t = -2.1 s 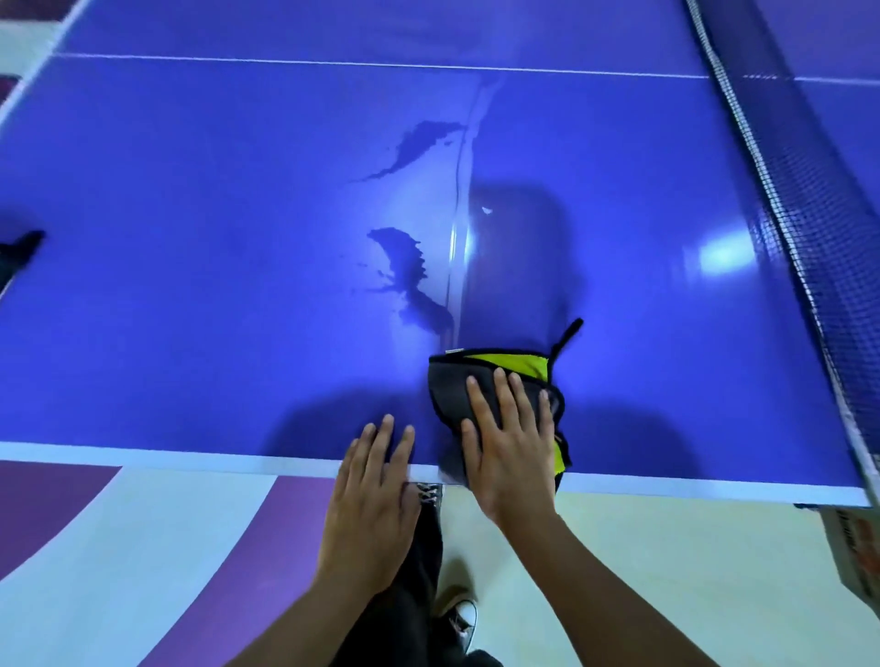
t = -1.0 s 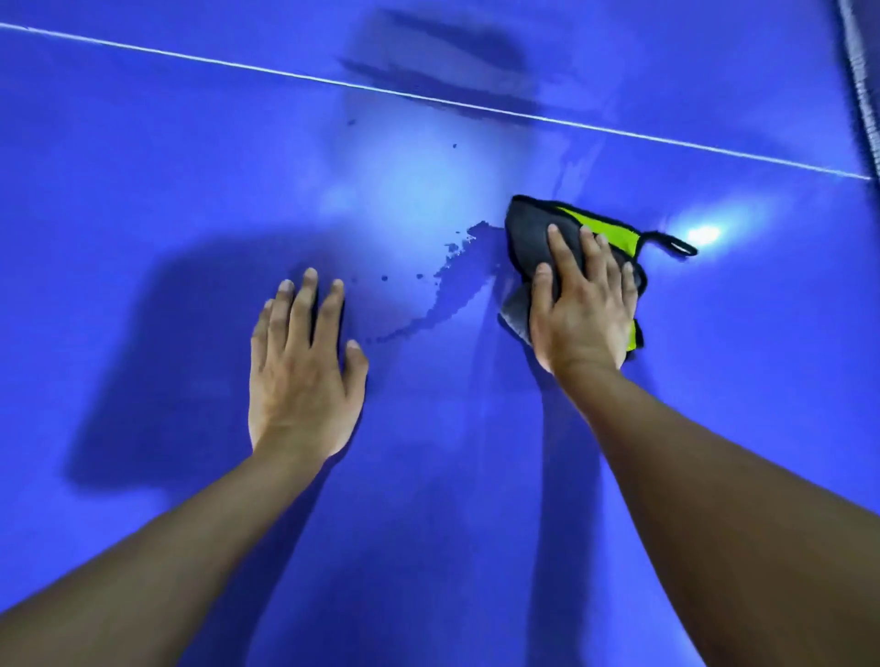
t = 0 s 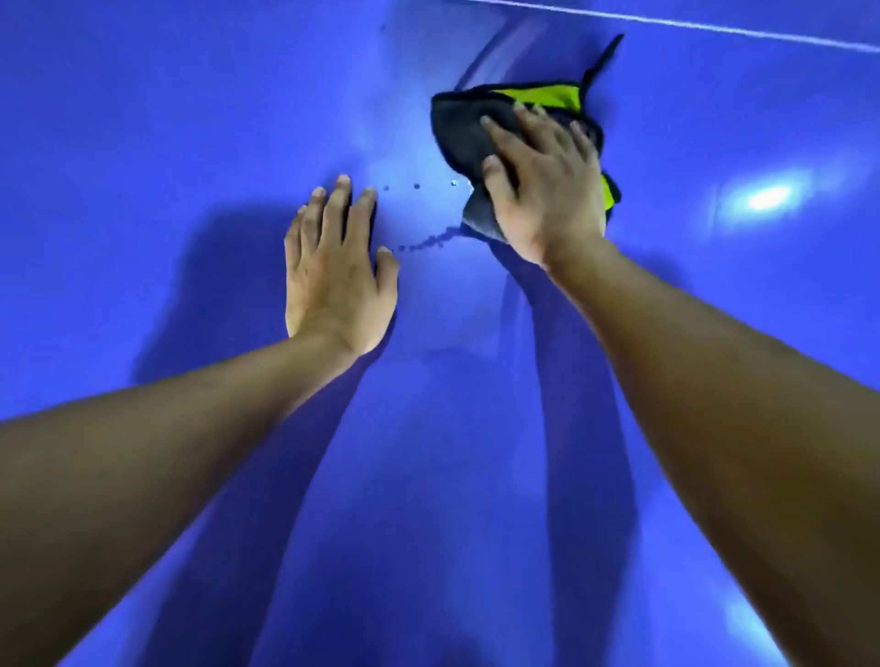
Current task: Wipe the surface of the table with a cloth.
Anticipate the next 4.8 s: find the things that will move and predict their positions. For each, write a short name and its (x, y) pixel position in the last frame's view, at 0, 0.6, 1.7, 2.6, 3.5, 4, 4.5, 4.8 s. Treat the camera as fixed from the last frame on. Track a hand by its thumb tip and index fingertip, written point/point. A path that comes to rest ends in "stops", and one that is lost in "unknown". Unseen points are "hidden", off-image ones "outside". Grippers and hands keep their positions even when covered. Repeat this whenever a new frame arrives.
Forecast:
gray and lime-green cloth: (523, 162) (448, 618) (402, 270) (399, 77) (249, 646) (437, 643) (532, 304) (560, 138)
left hand: (377, 252)/(360, 196) (304, 625)/(305, 555) (219, 250)/(220, 209) (203, 182)/(208, 140) outside/(156, 612) outside/(318, 634) (376, 435)/(373, 380) (398, 277)/(395, 235)
right hand: (494, 159)/(493, 119) (414, 643)/(413, 569) (366, 270)/(377, 220) (364, 71)/(377, 38) outside/(210, 607) (398, 649)/(409, 579) (502, 300)/(509, 257) (532, 132)/(533, 93)

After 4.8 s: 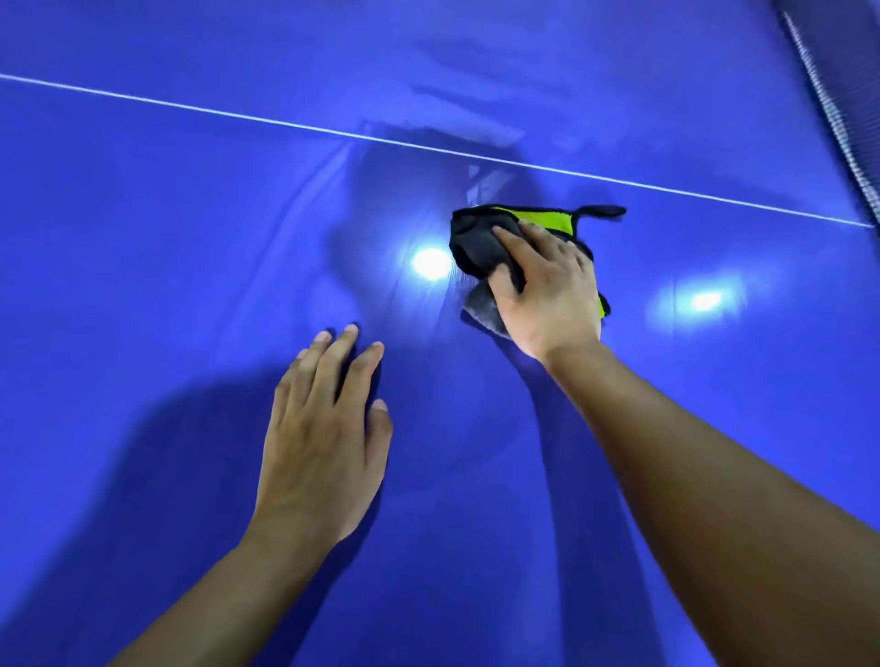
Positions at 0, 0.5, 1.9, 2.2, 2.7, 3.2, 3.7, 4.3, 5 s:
gray and lime-green cloth: (528, 270) (444, 194) (700, 238) (502, 196) (327, 240) (641, 300) outside (441, 355) (493, 417)
left hand: (370, 403)/(369, 357) (438, 328)/(431, 293) (478, 390)/(451, 344) (363, 412)/(346, 361) (355, 409)/(341, 364) (586, 467)/(547, 415) (566, 471)/(552, 421) (244, 588)/(230, 512) outside/(422, 594)
right hand: (502, 263)/(502, 230) (425, 193)/(414, 164) (672, 232)/(682, 209) (471, 195)/(485, 165) (302, 249)/(295, 212) (625, 304)/(619, 266) outside (412, 371)/(407, 320) (467, 431)/(468, 377)

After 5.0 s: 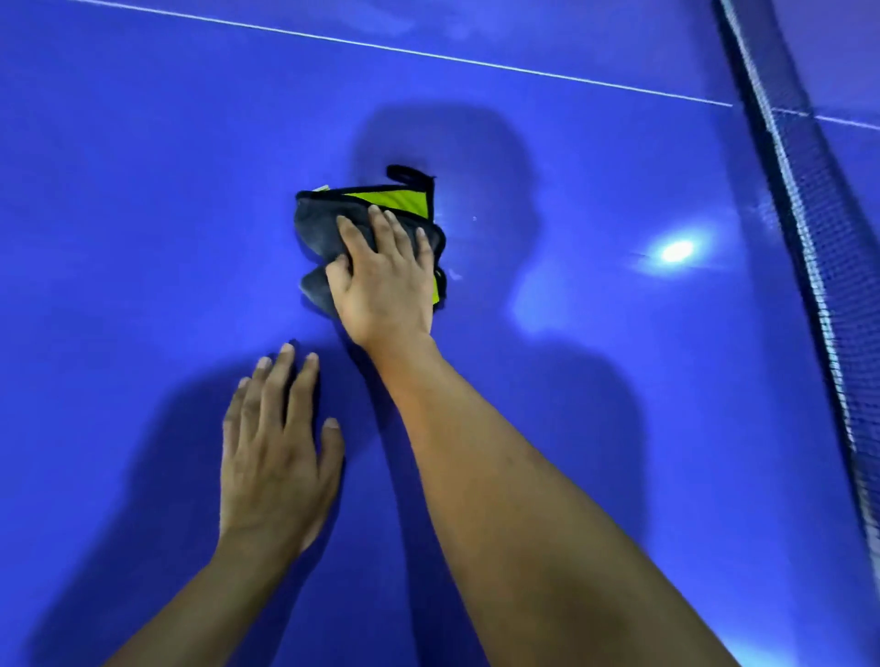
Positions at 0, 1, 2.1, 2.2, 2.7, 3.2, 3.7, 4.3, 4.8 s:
gray and lime-green cloth: (371, 252) (665, 344) (470, 386) (563, 396) (834, 479) (572, 466) (132, 514) (512, 560) (852, 613)
left hand: (323, 420)/(300, 364) (393, 505)/(387, 435) outside/(472, 584) (504, 654)/(501, 575) (511, 653)/(503, 574) outside/(291, 617) outside outside outside
right hand: (345, 258)/(350, 220) (639, 340)/(654, 302) (448, 401)/(448, 353) (542, 406)/(543, 358) (812, 471)/(825, 431) (540, 474)/(555, 419) (86, 555)/(100, 480) (489, 582)/(492, 517) (831, 615)/(842, 564)

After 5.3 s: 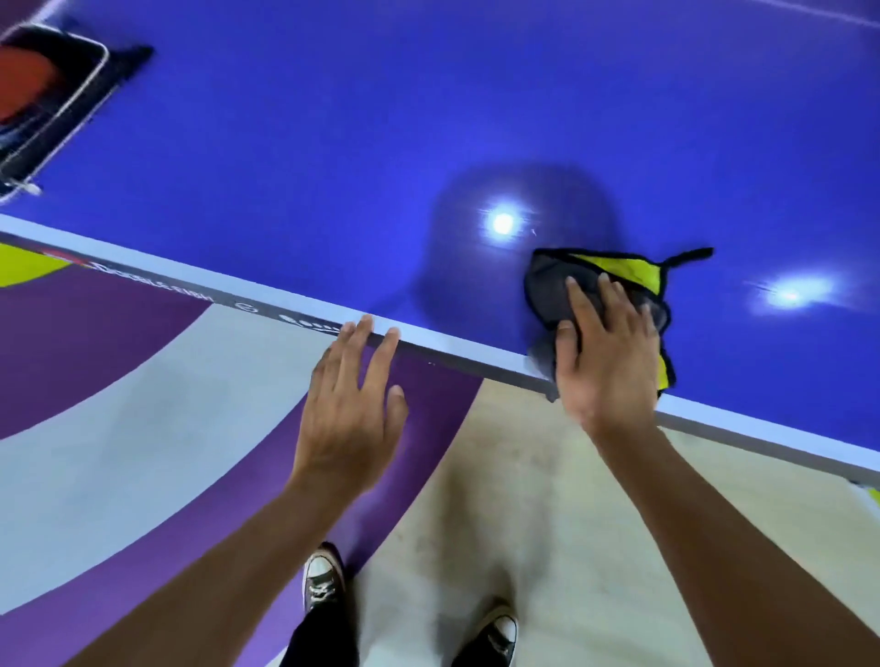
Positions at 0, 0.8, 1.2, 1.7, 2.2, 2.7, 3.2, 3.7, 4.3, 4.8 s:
gray and lime-green cloth: (600, 323) (283, 223) (345, 110) outside outside outside (268, 115) (174, 212) (212, 85) outside
left hand: (384, 382)/(383, 336) (147, 255)/(160, 227) (206, 150)/(221, 133) (257, 25)/(258, 6) (254, 23)/(261, 5) (249, 25)/(262, 3) (189, 124)/(199, 87) (75, 210)/(95, 166) (110, 37)/(129, 19) outside
right hand: (571, 320)/(579, 283) (252, 223)/(267, 190) (315, 101)/(333, 80) outside outside outside (243, 112)/(266, 88) (139, 213)/(175, 189) (183, 79)/(211, 61) outside

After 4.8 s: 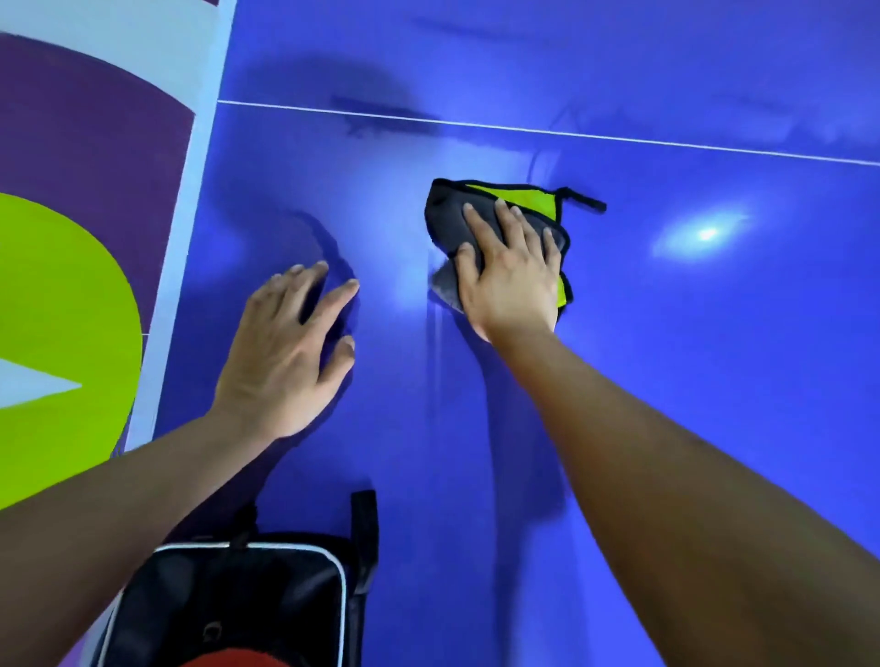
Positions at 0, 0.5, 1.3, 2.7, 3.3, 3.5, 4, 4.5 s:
gray and lime-green cloth: (499, 248) (509, 148) (456, 551) (155, 414) (353, 346) (477, 340) (186, 289) (494, 225)
left hand: (343, 336)/(339, 285) (342, 330)/(341, 282) outside/(229, 654) outside/(192, 624) (168, 520)/(202, 473) (190, 478)/(209, 425) (188, 470)/(211, 426) (234, 347)/(240, 303)
right hand: (471, 247)/(476, 211) (482, 146)/(496, 118) (410, 567)/(428, 497) (139, 462)/(109, 415) (328, 358)/(326, 311) (453, 337)/(467, 293) (149, 314)/(130, 281) (462, 220)/(482, 187)

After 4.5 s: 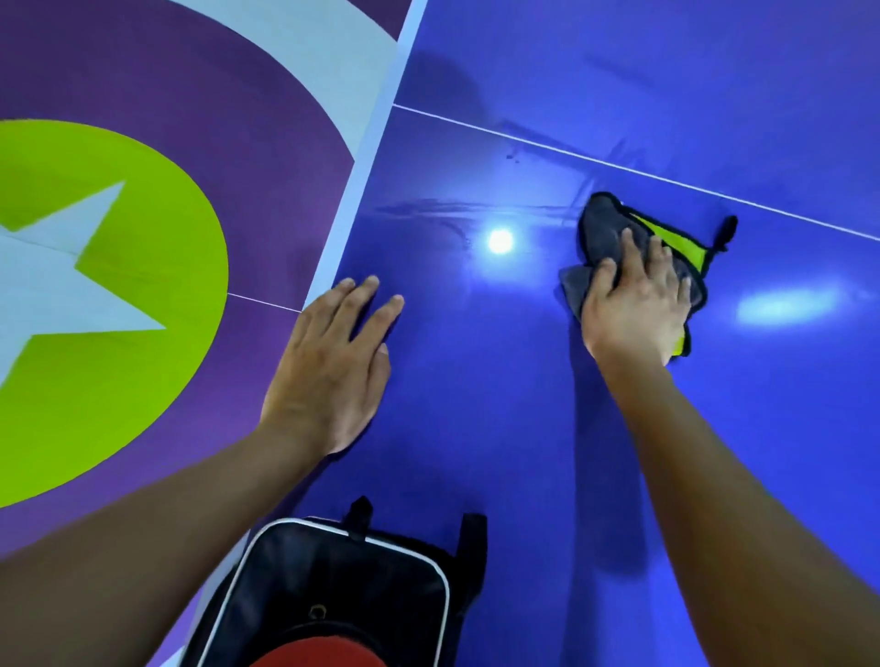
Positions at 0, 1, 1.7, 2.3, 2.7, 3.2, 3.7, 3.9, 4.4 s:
gray and lime-green cloth: (637, 275) (603, 194) (540, 180) outside (853, 314) (444, 224) (499, 264) (671, 302) outside
left hand: (375, 345)/(383, 302) (373, 341)/(386, 301) (493, 373)/(489, 324) (587, 366)/(575, 313) (585, 366)/(583, 317) (361, 392)/(366, 332) (508, 423)/(488, 353) (589, 465)/(546, 382) (623, 480)/(561, 388)
right hand: (605, 264)/(630, 234) (575, 178)/(603, 159) (520, 173)/(530, 143) outside (830, 298)/(851, 277) (406, 224)/(420, 183) (480, 270)/(478, 229) (650, 304)/(652, 265) outside

